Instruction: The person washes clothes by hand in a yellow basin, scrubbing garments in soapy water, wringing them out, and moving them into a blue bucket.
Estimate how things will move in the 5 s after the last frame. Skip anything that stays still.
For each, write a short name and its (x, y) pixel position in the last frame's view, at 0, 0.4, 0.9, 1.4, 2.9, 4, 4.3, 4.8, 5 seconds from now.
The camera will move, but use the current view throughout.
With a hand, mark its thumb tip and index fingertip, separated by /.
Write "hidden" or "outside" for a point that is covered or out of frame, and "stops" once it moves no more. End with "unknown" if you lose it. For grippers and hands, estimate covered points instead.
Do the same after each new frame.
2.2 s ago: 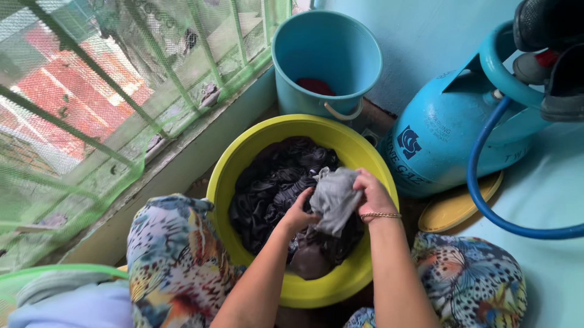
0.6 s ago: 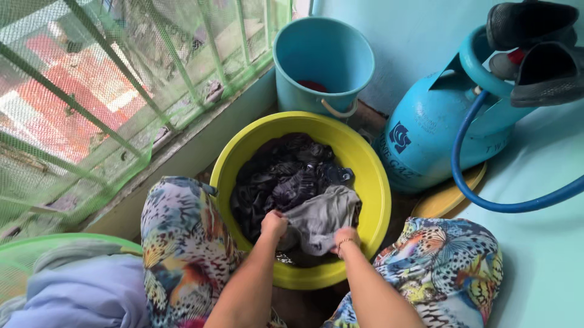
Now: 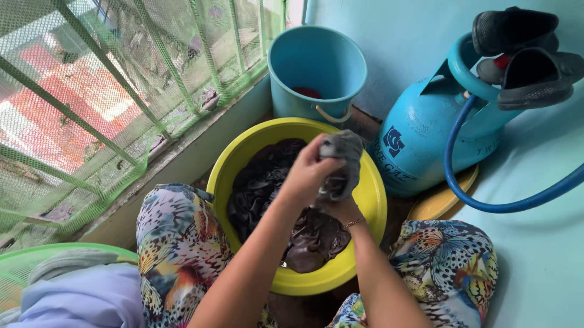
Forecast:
light grey garment: (340, 164) (312, 183) (313, 198) (299, 190) (337, 242) (333, 245) (317, 190) (316, 118) (325, 48)
left hand: (340, 165)/(342, 145) (286, 167)/(310, 181) (291, 178)/(310, 183) (284, 172)/(299, 174) (337, 250)/(334, 232) (330, 260)/(328, 237) (312, 181)/(305, 170) (291, 95)/(310, 107) (297, 35)/(284, 52)
right hand: (319, 210)/(327, 181) (331, 172)/(327, 171) (328, 180)/(312, 181) (319, 210)/(307, 168) (305, 216)/(315, 213) (305, 217)/(310, 219) (325, 173)/(314, 181) (344, 111)/(332, 111) (367, 48)/(349, 61)

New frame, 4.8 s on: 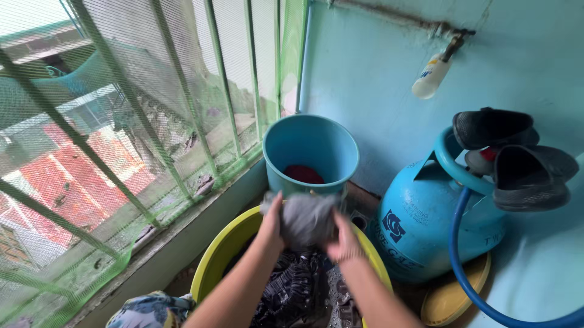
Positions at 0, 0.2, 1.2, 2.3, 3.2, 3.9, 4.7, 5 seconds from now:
light grey garment: (306, 220) (312, 149) (300, 183) stops
brown garment: (340, 301) (340, 301) (313, 320) (306, 317) (311, 317) (280, 287) outside (315, 289)
left hand: (280, 192)/(300, 201) (284, 137)/(273, 148) (294, 289)/(294, 286) (317, 288)/(300, 240) outside (221, 224)/(237, 225) (282, 302)/(276, 278) outside/(284, 266)
right hand: (335, 207)/(323, 205) (353, 143)/(337, 152) (299, 277)/(305, 269) (315, 264)/(309, 238) outside/(334, 317) (327, 280)/(332, 256) (322, 309)/(324, 293) (336, 297)/(330, 265)

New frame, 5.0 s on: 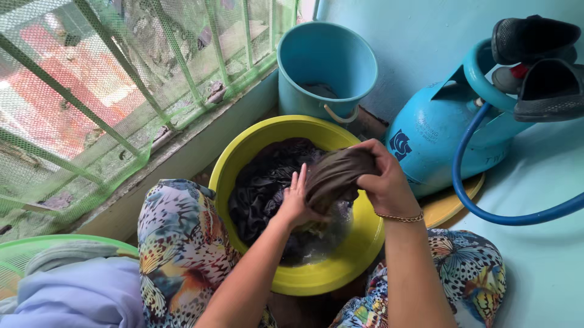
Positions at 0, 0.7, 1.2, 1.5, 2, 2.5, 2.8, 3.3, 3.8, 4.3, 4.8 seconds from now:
brown garment: (336, 178) (311, 170) (336, 165) (328, 171) (324, 184) (335, 173) (351, 189) (350, 228) (347, 234) stops
left hand: (323, 221)/(302, 167) (281, 160)/(297, 152) (308, 204)/(305, 178) (275, 150)/(303, 153) (311, 161)/(311, 166) (308, 149)/(314, 148) (351, 198)/(346, 191) (350, 243)/(342, 237) (349, 248)/(342, 244) stops
right hand: (358, 179)/(355, 152) (356, 171)/(330, 163) (372, 142)/(353, 135) (361, 159)/(357, 146) (335, 170)/(325, 164) (355, 152)/(336, 147) (326, 164)/(326, 170) (317, 211)/(324, 213) (315, 217)/(324, 217) stops

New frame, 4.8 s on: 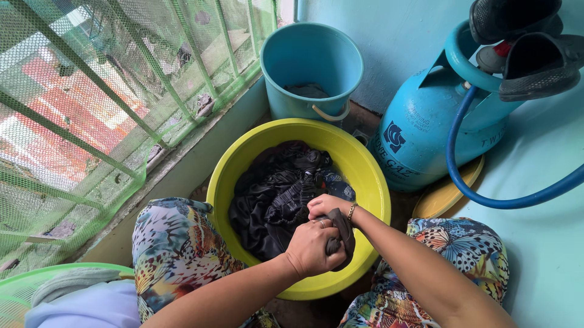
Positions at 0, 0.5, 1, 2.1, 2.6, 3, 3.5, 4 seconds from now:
brown garment: (339, 233) (340, 233) (341, 238) (315, 37) (306, 82) stops
black garment: hidden hidden hidden hidden (292, 214) (320, 183) (326, 209) (308, 230)
left hand: (341, 248)/(334, 244) (342, 247)/(334, 244) (343, 251)/(336, 247) (289, 57)/(269, 60) (287, 213)/(287, 207) (310, 182)/(303, 168) (312, 204)/(300, 197) (301, 256)/(301, 245)
right hand: (311, 217)/(319, 216) (312, 216)/(320, 217) (313, 217)/(320, 219) (350, 56)/(350, 60) (304, 223)/(313, 214) (342, 166)/(340, 159) (363, 174)/(362, 164) (313, 235)/(317, 213)

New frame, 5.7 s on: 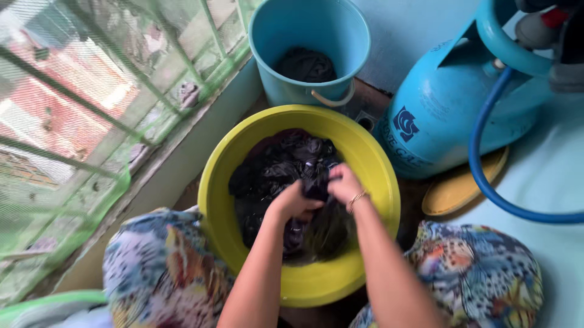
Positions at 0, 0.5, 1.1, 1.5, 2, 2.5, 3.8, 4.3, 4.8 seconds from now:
black garment: (321, 205) (348, 136) (300, 189) (319, 225) (339, 188) (327, 182) (307, 193) (306, 201) (330, 204)
left hand: (320, 203)/(317, 192) (350, 119)/(331, 92) (256, 184)/(247, 158) (326, 246)/(310, 196) (325, 193)/(329, 170) (292, 203)/(297, 192) (270, 179)/(281, 174) (276, 184)/(289, 183) (325, 215)/(326, 210)
right hand: (330, 188)/(331, 175) (317, 214)/(342, 164) (333, 173)/(337, 145) (315, 224)/(317, 196) (317, 226)/(341, 191) (355, 162)/(352, 150) (347, 179)/(333, 171) (339, 183)/(317, 182) (326, 179)/(313, 185)

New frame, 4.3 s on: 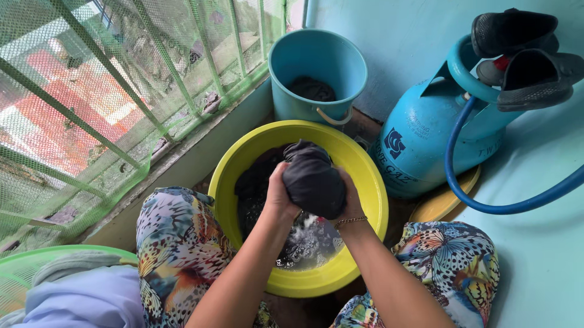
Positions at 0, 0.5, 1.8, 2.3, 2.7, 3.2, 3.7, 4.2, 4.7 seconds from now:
black garment: (313, 180) (333, 183) (335, 226) (335, 225) (333, 222) (332, 224) (318, 151) (334, 53) (316, 90)
left hand: (290, 163)/(301, 164) (331, 183)/(331, 182) (339, 241)/(329, 238) (340, 240)/(329, 238) (339, 237)/(328, 235) (338, 239)/(327, 236) (284, 129)/(305, 133) (297, 30)/(310, 41) (282, 199)/(272, 194)
right hand: (341, 168)/(323, 167) (330, 167)/(318, 171) (309, 205)/(313, 210) (310, 203)/(317, 207) (308, 208)/(309, 211) (308, 205)/(307, 209) (362, 140)/(339, 136) (372, 34)/(366, 32) (344, 160)/(343, 161)

